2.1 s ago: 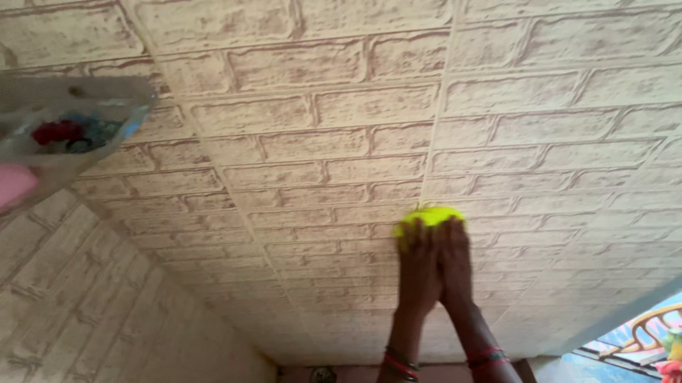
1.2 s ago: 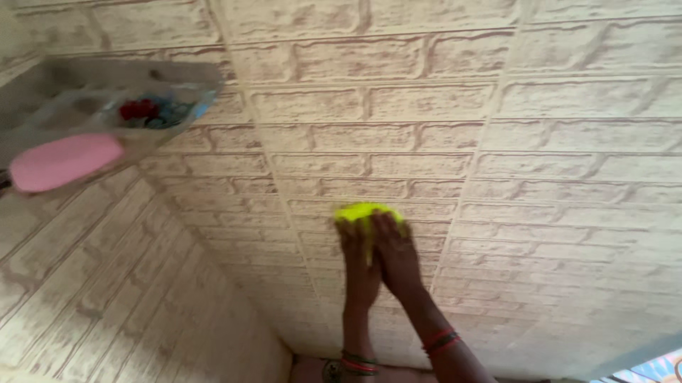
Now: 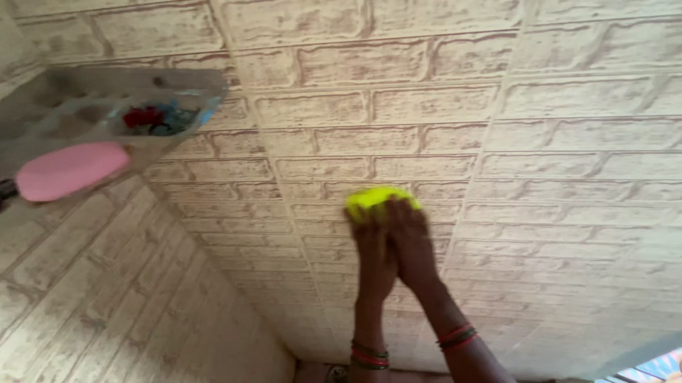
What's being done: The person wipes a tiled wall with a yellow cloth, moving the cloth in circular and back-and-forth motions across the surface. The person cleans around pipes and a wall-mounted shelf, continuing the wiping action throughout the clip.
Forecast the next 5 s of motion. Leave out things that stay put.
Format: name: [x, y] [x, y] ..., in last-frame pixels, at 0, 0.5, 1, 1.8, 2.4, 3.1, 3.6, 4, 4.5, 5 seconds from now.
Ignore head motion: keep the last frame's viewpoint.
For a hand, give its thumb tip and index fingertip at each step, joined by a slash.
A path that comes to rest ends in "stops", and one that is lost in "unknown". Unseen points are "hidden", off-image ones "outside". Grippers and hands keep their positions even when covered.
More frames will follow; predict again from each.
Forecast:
yellow cloth: [382, 205] [436, 163] [365, 129] [286, 107] [455, 66] [439, 93] [259, 167] [490, 116] [535, 112] [295, 175]
left hand: [390, 235]/[381, 208] [433, 203]/[426, 166] [374, 181]/[356, 141] [308, 151]/[274, 109] [449, 133]/[451, 67] [422, 149]/[425, 95] [272, 205]/[242, 168] [474, 166]/[481, 121] [501, 158]/[522, 119] [303, 209]/[278, 175]
right hand: [389, 238]/[388, 208] [431, 196]/[442, 160] [376, 166]/[365, 122] [294, 137]/[266, 98] [469, 128]/[465, 65] [426, 134]/[441, 85] [265, 195]/[244, 164] [480, 155]/[490, 117] [509, 149]/[531, 113] [303, 201]/[286, 171]

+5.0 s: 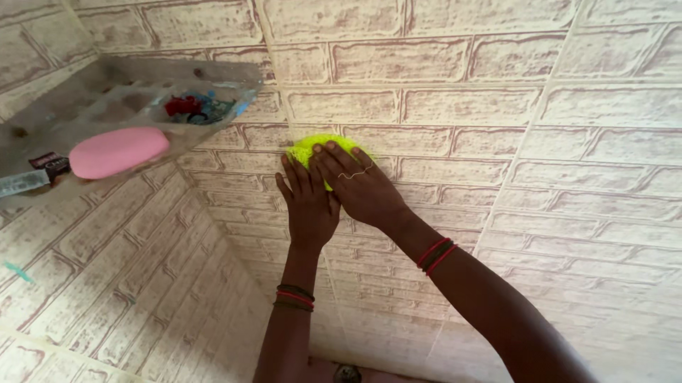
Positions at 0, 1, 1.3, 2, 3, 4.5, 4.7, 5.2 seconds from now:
yellow cloth: [327, 157] outside [487, 17] [528, 48] [382, 126] [423, 159] [567, 145] [635, 155]
left hand: [333, 192]/[311, 157] outside [465, 88]/[475, 11] [508, 123]/[515, 47] [389, 161]/[371, 122] [434, 193]/[415, 155] [562, 190]/[567, 144] [615, 203]/[638, 158]
right hand: [333, 184]/[318, 153] outside [469, 78]/[496, 4] [510, 116]/[538, 47] [387, 155]/[380, 118] [434, 191]/[428, 160] [548, 185]/[577, 146] [599, 189]/[645, 157]

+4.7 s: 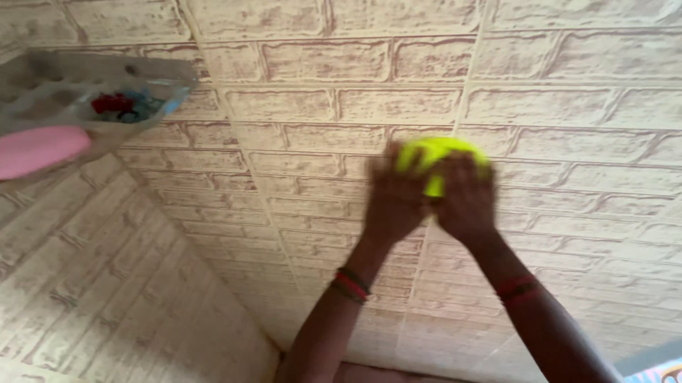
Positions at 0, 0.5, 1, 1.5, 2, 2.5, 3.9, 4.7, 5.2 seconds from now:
yellow cloth: [439, 161] [493, 168] [316, 212] [485, 44] [428, 190] [404, 150] [289, 198] [184, 217] outside
left hand: [437, 200]/[436, 160] [481, 209]/[492, 171] [331, 237]/[312, 210] [461, 93]/[473, 41] [423, 221]/[423, 189] [402, 184]/[395, 146] [300, 222]/[278, 196] [187, 243]/[174, 215] outside
right hand: [430, 195]/[447, 161] [472, 198]/[501, 170] [327, 240]/[322, 214] [478, 89]/[509, 31] [424, 219]/[430, 187] [409, 184]/[410, 143] [292, 221]/[283, 197] [199, 235]/[184, 217] outside

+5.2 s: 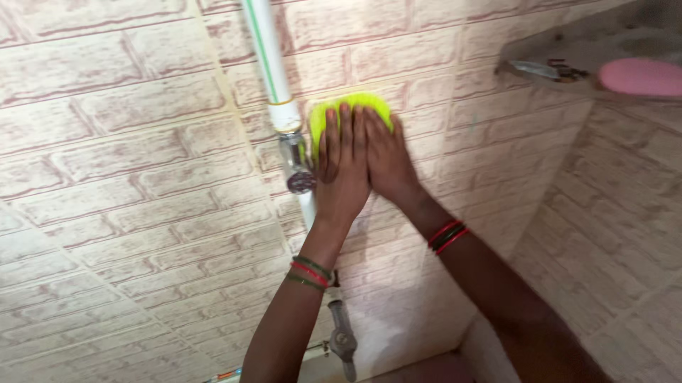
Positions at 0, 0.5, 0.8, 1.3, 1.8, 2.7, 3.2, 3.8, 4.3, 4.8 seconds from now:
yellow cloth: [351, 121] [336, 166] [300, 53] [339, 162] [341, 204] [135, 73] [82, 111] [11, 161] outside [25, 93]
left hand: [355, 150]/[355, 110] [340, 192]/[345, 157] [310, 92]/[302, 42] [344, 187]/[343, 152] [341, 228]/[349, 198] [142, 121]/[133, 69] [83, 142]/[64, 89] [49, 198]/outside [22, 236]/outside [62, 136]/[38, 79]
right hand: [359, 150]/[355, 114] [344, 184]/[339, 158] [324, 93]/[310, 53] [348, 181]/[339, 157] [349, 226]/[342, 202] [154, 127]/[156, 76] [111, 154]/[86, 99] [46, 205]/outside [41, 248]/[1, 211] [73, 141]/[37, 92]

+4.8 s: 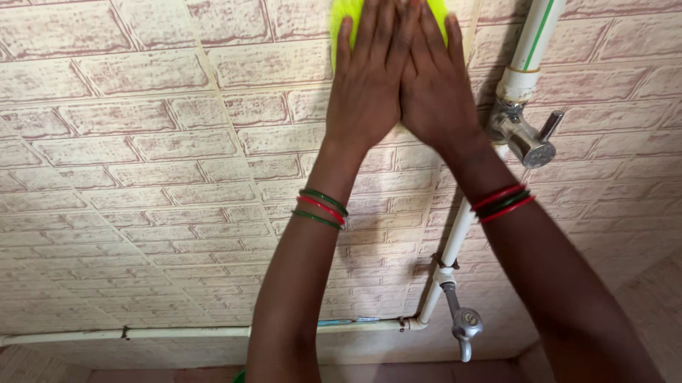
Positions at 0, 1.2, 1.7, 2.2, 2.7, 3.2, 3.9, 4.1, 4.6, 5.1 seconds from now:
yellow cloth: [389, 26] [456, 65] [404, 98] [353, 137] [293, 21] [216, 152] [414, 199] [425, 150] [407, 218] [402, 216]
left hand: [394, 71]/[407, 11] [437, 101]/[478, 55] [418, 130]/[423, 79] [385, 156]/[374, 114] [319, 24]/outside [232, 161]/[195, 135] [424, 209]/[446, 183] [432, 172]/[452, 140] [405, 232]/[421, 209] [401, 235]/[396, 214]
right hand: [404, 76]/[401, 25] [448, 102]/[464, 61] [408, 128]/[407, 88] [383, 158]/[385, 125] [323, 35]/outside [235, 165]/[215, 134] [438, 203]/[449, 186] [447, 170]/[457, 139] [407, 236]/[425, 208] [412, 235]/[418, 207]

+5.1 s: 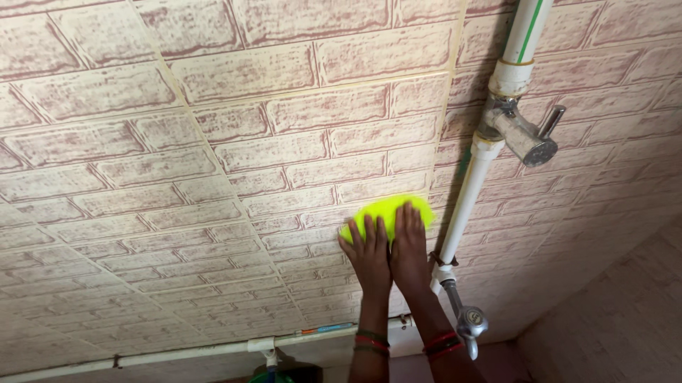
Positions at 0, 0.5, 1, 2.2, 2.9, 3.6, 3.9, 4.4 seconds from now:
yellow cloth: [387, 218] [362, 182] [324, 202] [255, 250] [224, 215] [100, 139] [173, 235] [3, 52]
left hand: [387, 237]/[380, 216] [362, 209]/[348, 177] [326, 229]/[306, 200] [269, 259]/[238, 245] [248, 225]/[218, 203] [139, 165]/[89, 141] [205, 243]/[163, 234] [68, 85]/outside
right hand: [398, 237]/[402, 207] [375, 216]/[377, 182] [338, 230]/[327, 204] [280, 284]/[257, 256] [258, 237]/[230, 216] [167, 180]/[130, 153] [227, 252]/[194, 240] [95, 123]/[20, 57]

